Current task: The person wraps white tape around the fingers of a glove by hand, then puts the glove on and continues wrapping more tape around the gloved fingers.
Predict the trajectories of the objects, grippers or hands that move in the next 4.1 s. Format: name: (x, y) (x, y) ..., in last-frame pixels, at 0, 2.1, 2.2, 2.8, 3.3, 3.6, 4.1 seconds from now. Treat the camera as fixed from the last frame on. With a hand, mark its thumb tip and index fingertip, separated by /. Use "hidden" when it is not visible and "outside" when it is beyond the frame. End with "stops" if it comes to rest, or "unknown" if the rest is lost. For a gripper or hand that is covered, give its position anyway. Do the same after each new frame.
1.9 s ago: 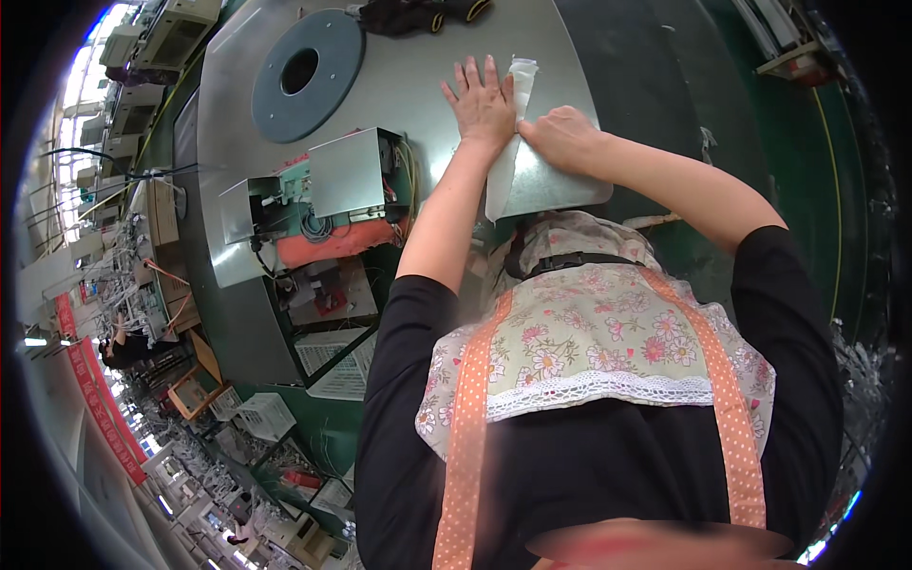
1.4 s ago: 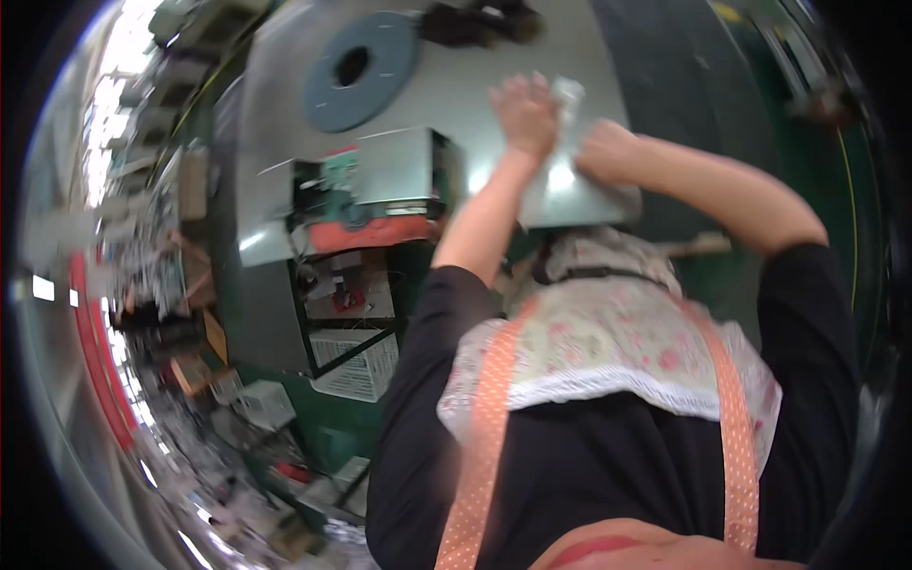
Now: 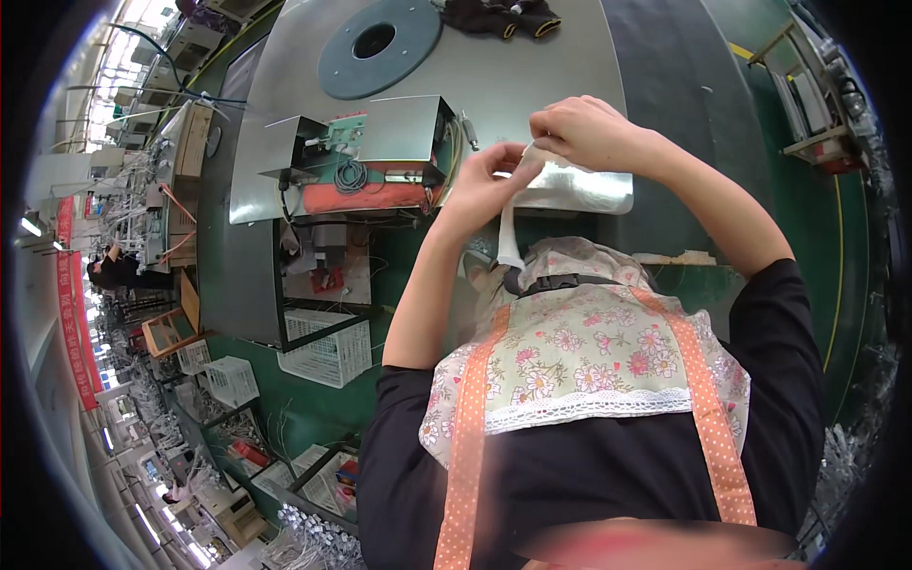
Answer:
white tape strip: (513, 207) (401, 267) (402, 267) (375, 291) (395, 291) (401, 289) (418, 301)
white tape strip: hidden hidden hidden (365, 336) (433, 266) stops
left hand: (533, 162)/(534, 159) (401, 301)/(411, 305) (399, 302)/(410, 306) (371, 303)/(359, 280) (388, 301)/(403, 304) (406, 296)/(420, 297) (422, 308)/(429, 306)
right hand: (543, 143)/(550, 139) (386, 164)/(364, 210) (389, 162)/(366, 207) (401, 290)/(392, 285) (418, 285)/(400, 284) (419, 294)/(414, 283) (429, 303)/(430, 294)

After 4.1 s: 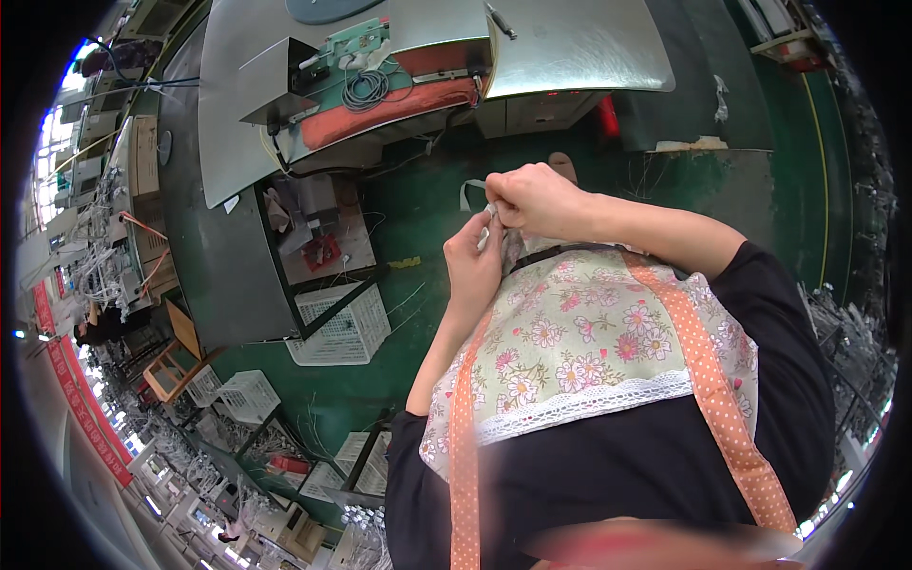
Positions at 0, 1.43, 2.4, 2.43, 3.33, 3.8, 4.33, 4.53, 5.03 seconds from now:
white tape strip: (490, 212) (453, 205) (468, 216) (468, 210) (474, 217) (495, 233) (498, 225) (504, 205) (760, 74)
left hand: (498, 219)/(500, 218) (469, 219)/(475, 220) (483, 225)/(487, 230) (483, 225)/(487, 229) (484, 223)/(492, 219) (502, 241)/(509, 237) (501, 229)/(513, 233) (506, 196)/(519, 208) (455, 212)/(460, 215)
right hand: (506, 210)/(504, 201) (466, 208)/(473, 212) (483, 219)/(489, 213) (484, 219)/(490, 213) (488, 213)/(491, 207) (511, 222)/(514, 222) (496, 216)/(499, 213) (506, 186)/(511, 194) (756, 64)/(758, 71)

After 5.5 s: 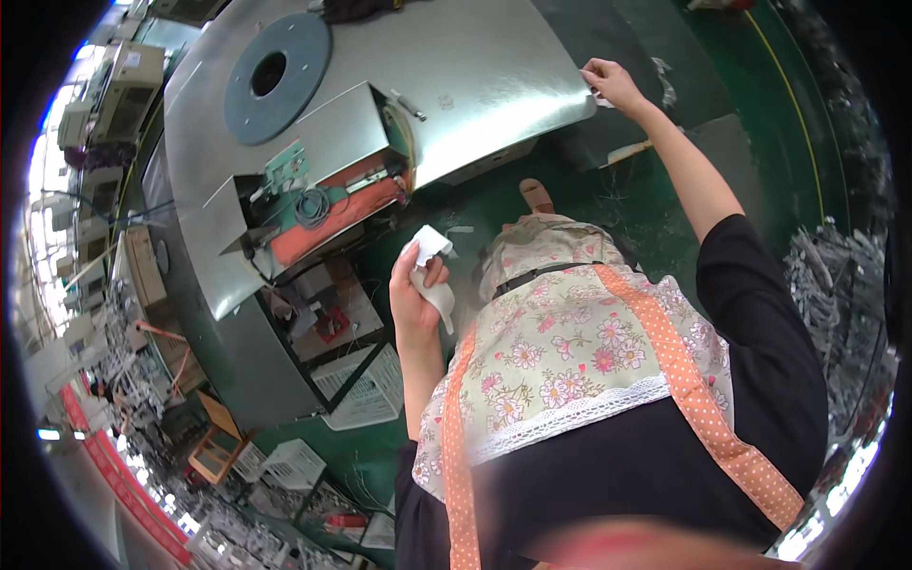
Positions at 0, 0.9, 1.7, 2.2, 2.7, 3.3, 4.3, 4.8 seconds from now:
white tape strip: (439, 299) (416, 265) (418, 252) (443, 272) (436, 296) (459, 284) (452, 292) (439, 275)
white tape backing paper: (430, 244) (378, 222) (422, 305) hidden hidden (433, 316) hidden hidden
left hand: (411, 248)/(418, 251) (356, 241)/(368, 257) (438, 283)/(437, 277) (436, 307)/(432, 286) (425, 310)/(414, 299) (454, 304)/(460, 302) (460, 289)/(462, 281) (450, 282)/(457, 275)
right hand: (579, 72)/(581, 76) (440, 277)/(434, 255) (419, 253)/(425, 249) (446, 277)/(423, 261) (425, 292)/(428, 288) (451, 284)/(451, 278) (467, 282)/(459, 273) (446, 274)/(453, 267)

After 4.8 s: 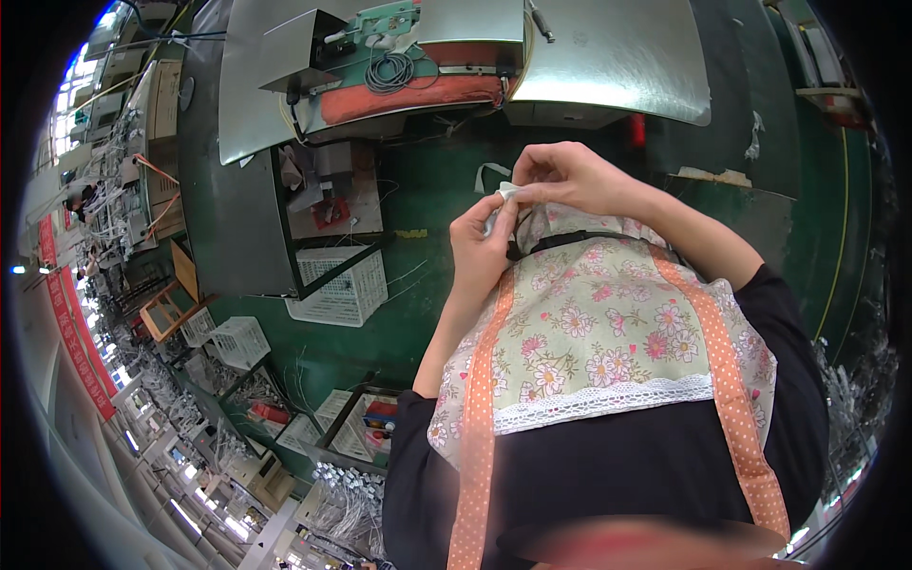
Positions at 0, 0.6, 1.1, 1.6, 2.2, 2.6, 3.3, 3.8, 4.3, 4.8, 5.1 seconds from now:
white tape strip: (507, 192) (509, 194) (483, 209) (502, 205) (511, 223) (525, 219) (661, 117) (744, 103) (701, 50) hidden hidden
white tape backing paper: hidden hidden (501, 228) (499, 239) (496, 255) (515, 250) (560, 188) (518, 196) (499, 215) (445, 277) (414, 313)
left hand: (515, 204)/(523, 201) (508, 205)/(516, 200) (520, 208)/(510, 218) (514, 208)/(515, 209) (511, 229)/(516, 229) (526, 225)/(529, 221) (534, 201)/(531, 210) (501, 175)/(504, 176) (481, 203)/(487, 193) (421, 239)/(422, 238) (410, 280)/(419, 277)
right hand: (521, 194)/(526, 191) (531, 180)/(529, 170) (535, 199)/(533, 192) (527, 207)/(528, 199) (546, 171)/(537, 187) (522, 208)/(525, 203) (700, 79)/(700, 88) (747, 72)/(747, 74) (701, 35)/(699, 40) (715, 51)/(721, 44) (516, 207)/(514, 199)

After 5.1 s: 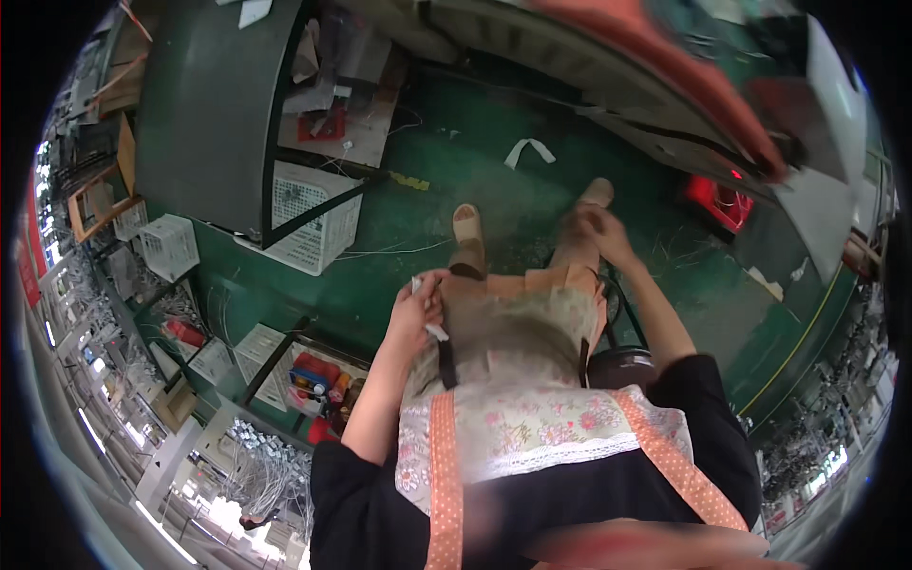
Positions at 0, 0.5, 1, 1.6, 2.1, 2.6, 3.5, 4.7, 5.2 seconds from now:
white tape strip: (529, 142) (503, 159) (479, 189) (495, 422) (701, 424) (771, 405) (777, 383) (784, 349) (802, 310)
white tape backing paper: (432, 325) (433, 297) (434, 274) (441, 317) (455, 406) (647, 421) (735, 374) (739, 352) (747, 338)
left hand: (437, 279)/(447, 276) (411, 287)/(435, 294) (449, 266)/(449, 261) (485, 375)/(466, 366) (508, 394)/(511, 374) (705, 403)/(695, 391) (766, 344)/(752, 341) (769, 321)/(759, 313) (772, 297)/(767, 296)
right hand: (581, 224)/(580, 212) (495, 167)/(502, 157) (488, 190)/(487, 175) (489, 358)/(508, 355) (782, 345)/(749, 364) (834, 313)/(808, 334) (782, 350)/(783, 341) (784, 310)/(783, 304) (820, 269)/(799, 279)

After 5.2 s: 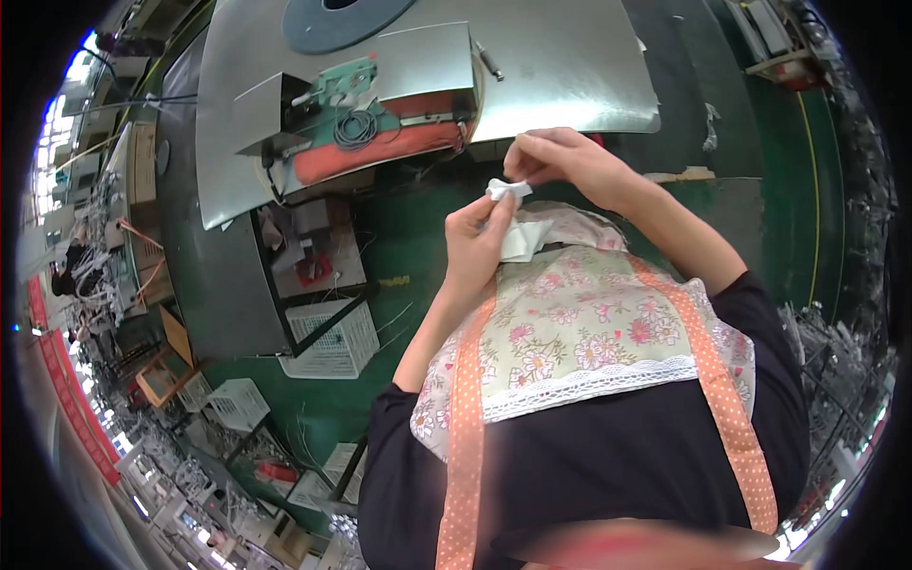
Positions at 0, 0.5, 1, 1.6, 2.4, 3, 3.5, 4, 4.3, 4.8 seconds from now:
white tape strip: (509, 190) (519, 207) (514, 215) (509, 224) (516, 213) (517, 200) (674, 111) (711, 152) (650, 153) (651, 141)
white tape backing paper: (523, 239) (530, 250) (523, 259) (523, 262) (513, 258) (527, 240) (486, 237) (475, 227) (477, 226) (491, 216)
left hand: (510, 200)/(519, 201) (525, 220)/(518, 228) (517, 225)/(524, 224) (522, 234)/(525, 235) (524, 224)/(531, 219) (518, 194)/(530, 204) (458, 204)/(470, 209) (455, 190)/(463, 201) (453, 192)/(464, 200) (452, 177)/(463, 185)
right hand: (520, 148)/(516, 171) (540, 204)/(538, 195) (534, 213)/(533, 209) (552, 185)/(551, 181) (533, 197)/(525, 205) (514, 182)/(520, 181) (718, 94)/(713, 99) (717, 136)/(718, 139) (663, 124)/(665, 130) (668, 117)/(661, 120)

